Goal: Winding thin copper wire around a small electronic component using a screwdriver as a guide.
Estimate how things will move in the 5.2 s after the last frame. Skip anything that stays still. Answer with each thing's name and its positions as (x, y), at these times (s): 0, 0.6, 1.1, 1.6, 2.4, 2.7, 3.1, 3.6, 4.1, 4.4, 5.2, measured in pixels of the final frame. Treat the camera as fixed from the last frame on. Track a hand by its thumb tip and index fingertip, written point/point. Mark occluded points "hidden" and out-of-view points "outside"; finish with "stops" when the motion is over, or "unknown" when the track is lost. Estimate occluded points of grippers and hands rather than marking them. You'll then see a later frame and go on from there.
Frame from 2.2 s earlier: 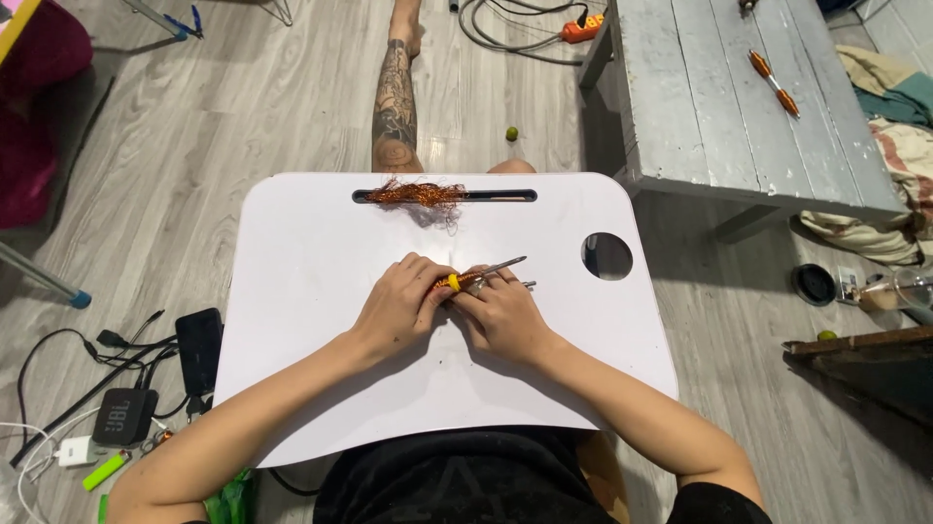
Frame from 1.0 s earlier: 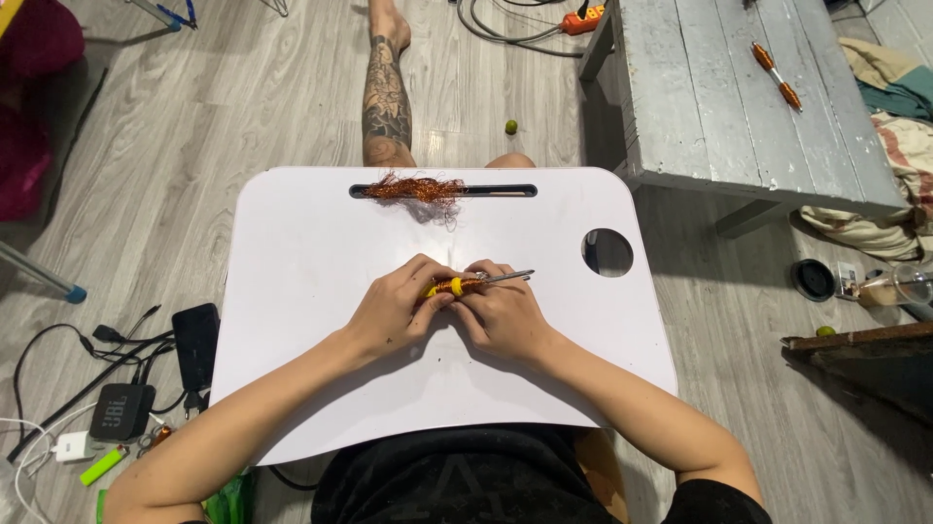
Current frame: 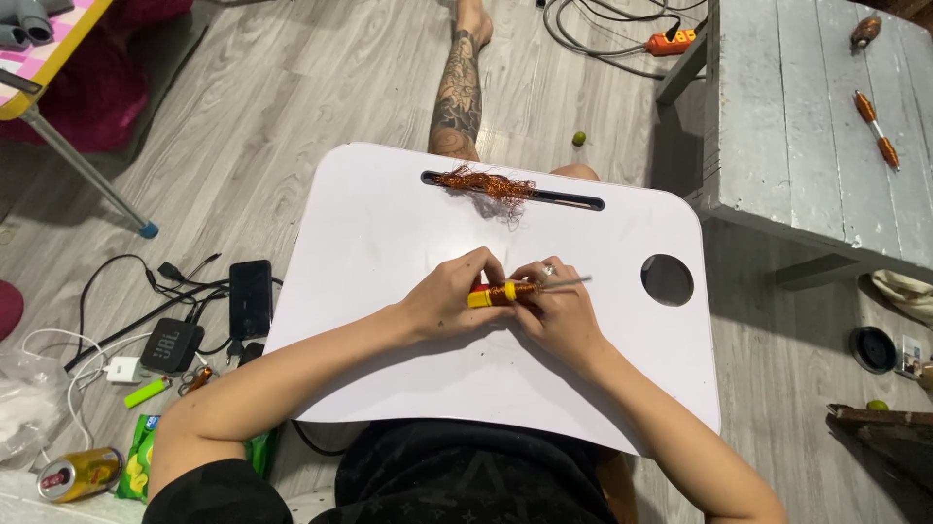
red and yellow screwdriver wrapped with copper wire: (513, 293) (519, 298) (515, 309) (519, 307) (509, 297) (501, 281) (505, 313) (499, 312) (512, 277) (512, 271) (520, 302)
small copper-wound motor rotor: hidden (533, 296) (527, 301) hidden hidden (529, 299) (540, 307) (542, 315) (518, 323) (542, 332) (538, 332)
left hand: (511, 310)/(498, 277) (508, 309)/(506, 288) (504, 317)/(504, 300) (507, 314)/(513, 295) (494, 307)/(503, 286) (504, 297)/(501, 267) (498, 332)/(508, 300) (496, 316)/(498, 316) (488, 276)/(503, 273) (488, 281)/(504, 267) (505, 303)/(488, 309)
right hand: (512, 300)/(518, 301) (511, 298)/(516, 282) (507, 307)/(517, 288) (506, 301)/(502, 275) (504, 307)/(510, 291) (505, 302)/(519, 300) (522, 301)/(530, 317) (529, 328)/(521, 318) (502, 333)/(496, 302) (536, 302)/(511, 295) (514, 335)/(519, 304)

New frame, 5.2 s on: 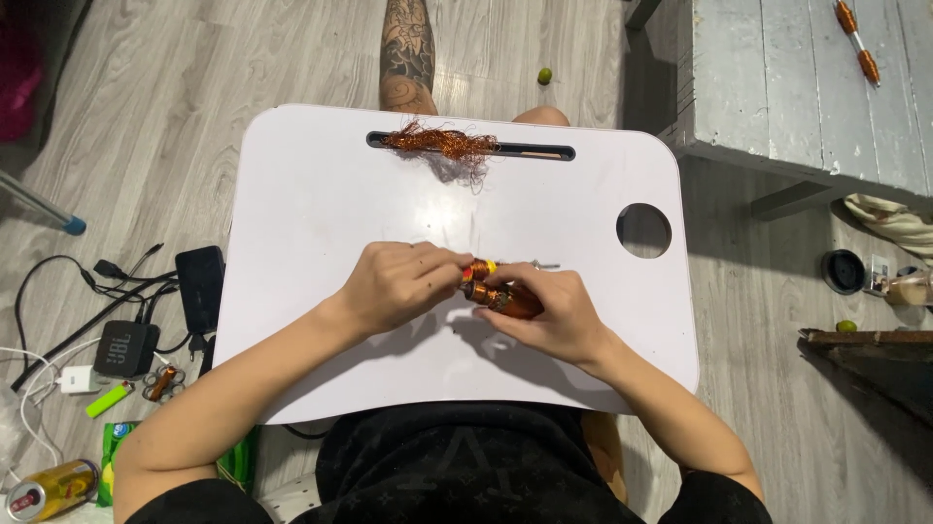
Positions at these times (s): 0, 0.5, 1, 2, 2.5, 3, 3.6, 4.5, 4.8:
red and yellow screwdriver wrapped with copper wire: (485, 268) (471, 271) (444, 241) (385, 165) (484, 360) (495, 333) (426, 220) (470, 235) (430, 209)
small copper-wound motor rotor: (506, 298) (479, 322) (503, 288) (546, 277) (579, 243) (581, 256) (521, 301) (500, 306) (508, 298)
left hand: (469, 271)/(452, 278) (440, 252)/(458, 240) (435, 278)/(446, 242) (372, 174)/(388, 163) (469, 357)/(499, 301) (484, 341)/(508, 329) (409, 231)/(423, 219) (458, 255)/(476, 232) (419, 228)/(407, 181)
right hand: (481, 304)/(484, 271) (464, 341)/(464, 303) (478, 315)/(481, 271) (540, 238)/(510, 240) (545, 224)/(558, 231) (551, 240)/(558, 236) (493, 300)/(491, 291) (474, 318)/(468, 279) (488, 300)/(486, 263)

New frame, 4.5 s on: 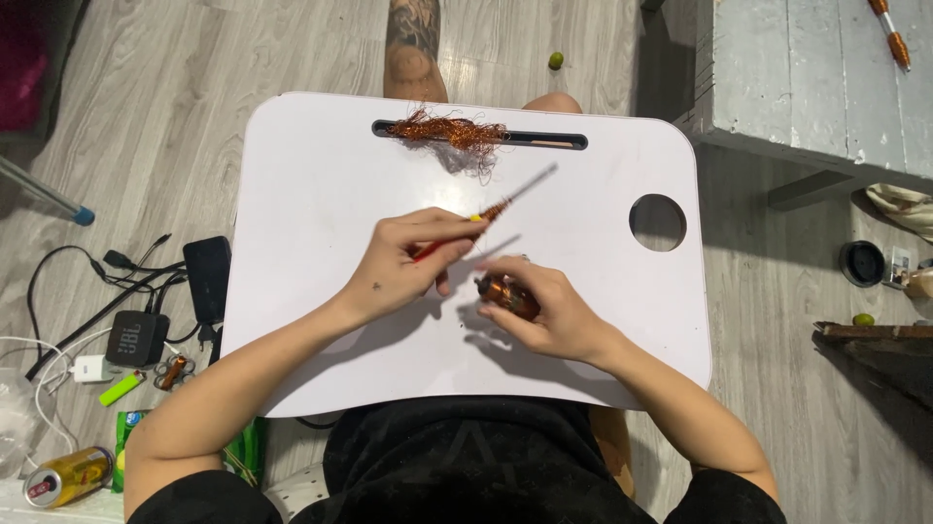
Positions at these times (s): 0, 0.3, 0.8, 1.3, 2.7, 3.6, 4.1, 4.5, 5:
red and yellow screwdriver wrapped with copper wire: (478, 223) (437, 196) (497, 353) (481, 232) (480, 223) (393, 134) (348, 101) (339, 96) (326, 87)
small copper-wound motor rotor: (509, 295) (516, 287) (564, 259) (548, 297) (502, 281) (536, 283) (554, 291) (533, 307) (539, 267)
left hand: (466, 244)/(484, 220) (425, 216)/(413, 166) (475, 358)/(496, 336) (467, 248)/(476, 234) (460, 246)/(484, 241) (387, 149)/(404, 142) (351, 119)/(353, 103) (345, 116)/(346, 104) (332, 110)/(328, 94)
right hand: (482, 308)/(476, 268) (496, 290)/(494, 252) (549, 222)/(538, 202) (514, 303)/(511, 279) (479, 284)/(481, 250) (524, 259)/(496, 219) (533, 257)/(506, 230) (521, 293)/(485, 251) (531, 266)/(513, 266)

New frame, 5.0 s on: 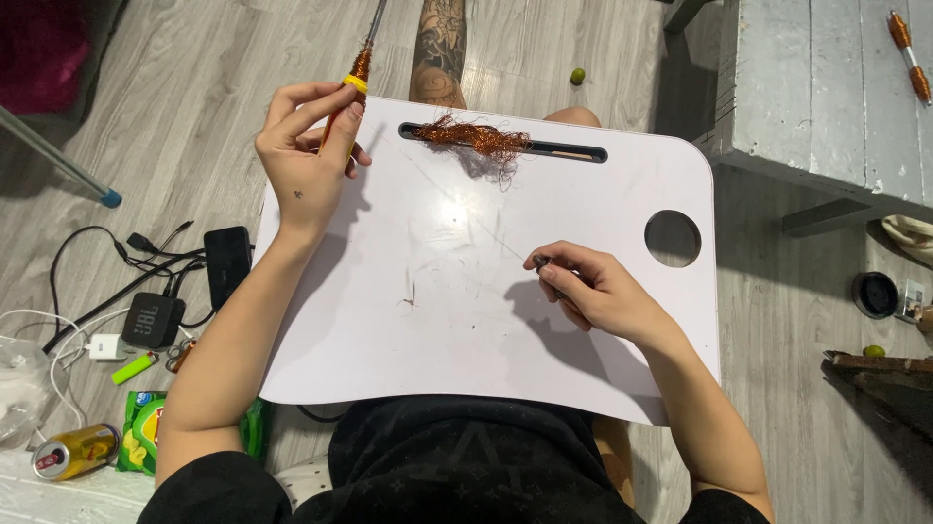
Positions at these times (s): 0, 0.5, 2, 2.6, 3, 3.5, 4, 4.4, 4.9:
red and yellow screwdriver wrapped with copper wire: (356, 84) (366, 88) (380, 220) (477, 286) (438, 157) (488, 367) (488, 223) (503, 344) (475, 317)
small copper-wound motor rotor: (554, 274) (566, 273) (616, 285) (645, 292) (561, 303) (565, 286) (537, 302) (538, 323) (530, 324)
left hand: (359, 107)/(357, 92) (369, 113)/(367, 94) (375, 224)/(399, 158) (457, 295)/(481, 278) (421, 180)/(435, 177) (477, 356)/(493, 341) (468, 239)/(482, 239) (476, 336)/(520, 260) (465, 331)/(493, 310)
right hand: (546, 272)/(528, 271) (547, 280)/(543, 290) (588, 230)/(593, 255) (660, 239)/(645, 267) (530, 302)/(529, 322) (538, 277)/(538, 301) (512, 296)/(508, 289) (508, 330)/(505, 325) (513, 344)/(497, 307)

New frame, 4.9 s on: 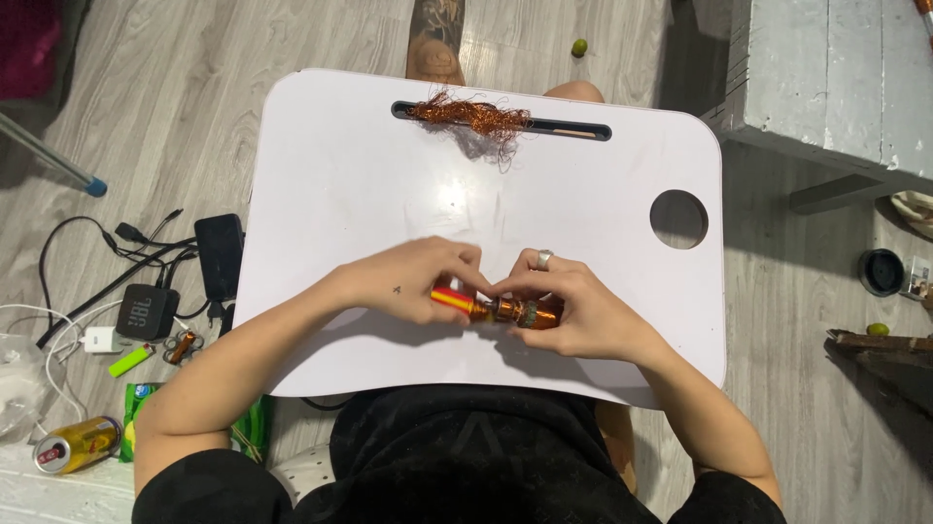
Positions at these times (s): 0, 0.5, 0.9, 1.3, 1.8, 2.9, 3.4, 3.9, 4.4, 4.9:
red and yellow screwdriver wrapped with copper wire: (474, 306) (487, 209) (448, 154) (368, 87) (388, 189) (460, 191) (483, 308) (502, 226) (501, 336) (498, 235)
small copper-wound motor rotor: (531, 313) (523, 271) (553, 256) (569, 265) (569, 251) (547, 272) (535, 284) (524, 291) (548, 275) (529, 293)
left hand: (464, 320)/(493, 298) (465, 226)/(487, 218) (436, 178)/(454, 155) (367, 113)/(363, 76) (376, 188)/(415, 98) (438, 217)/(436, 154) (471, 317)/(497, 283) (479, 253)/(492, 254) (468, 341)/(503, 276) (469, 246)/(493, 216)
right hand: (514, 333)/(496, 295) (508, 285)/(511, 252) (532, 264)/(529, 225) (536, 274)/(523, 243) (537, 250)/(532, 256) (518, 265)/(516, 260) (507, 279)/(508, 274) (495, 293)/(492, 271) (515, 295)/(513, 264) (504, 304)/(504, 275)

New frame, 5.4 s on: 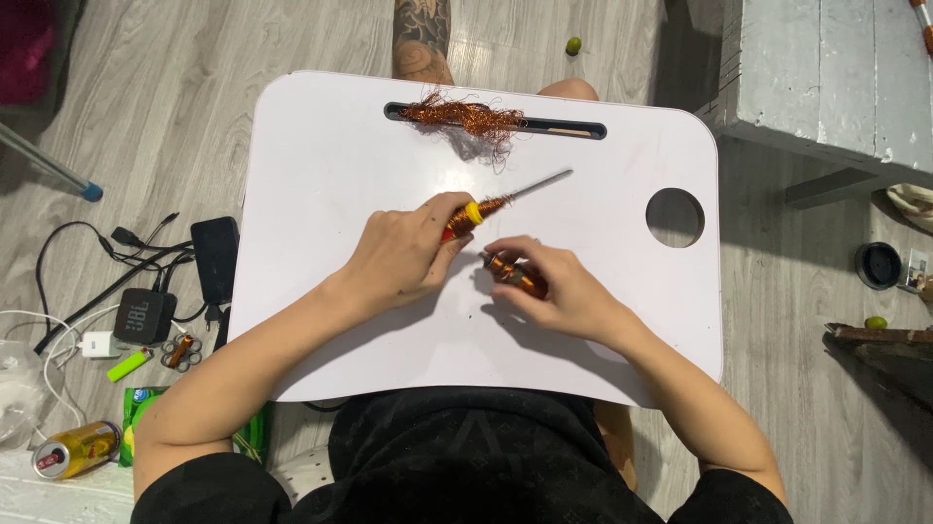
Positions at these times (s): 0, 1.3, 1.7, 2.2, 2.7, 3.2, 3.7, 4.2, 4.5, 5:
red and yellow screwdriver wrapped with copper wire: (475, 213) (378, 116) (383, 114) (353, 95) (359, 91) (381, 112) (452, 309) (461, 309) (447, 179) (437, 150)
small copper-wound motor rotor: (518, 275) (544, 268) (575, 245) (546, 300) (558, 261) (597, 224) (604, 211) (611, 223) (614, 222) (538, 270)
left hand: (460, 234)/(468, 197) (388, 140)/(383, 113) (391, 137)/(384, 115) (365, 121)/(357, 97) (371, 120)/(366, 95) (387, 135)/(395, 124) (432, 319)/(442, 289) (442, 320)/(466, 294) (442, 208)/(440, 183) (436, 177)/(426, 136)
right hand: (495, 290)/(489, 249) (515, 276)/(512, 230) (535, 247)/(541, 206) (515, 320)/(513, 225) (544, 259)/(536, 235) (579, 214)/(572, 195) (580, 197)/(567, 187) (589, 200)/(574, 181) (593, 202)/(580, 184) (514, 273)/(499, 265)

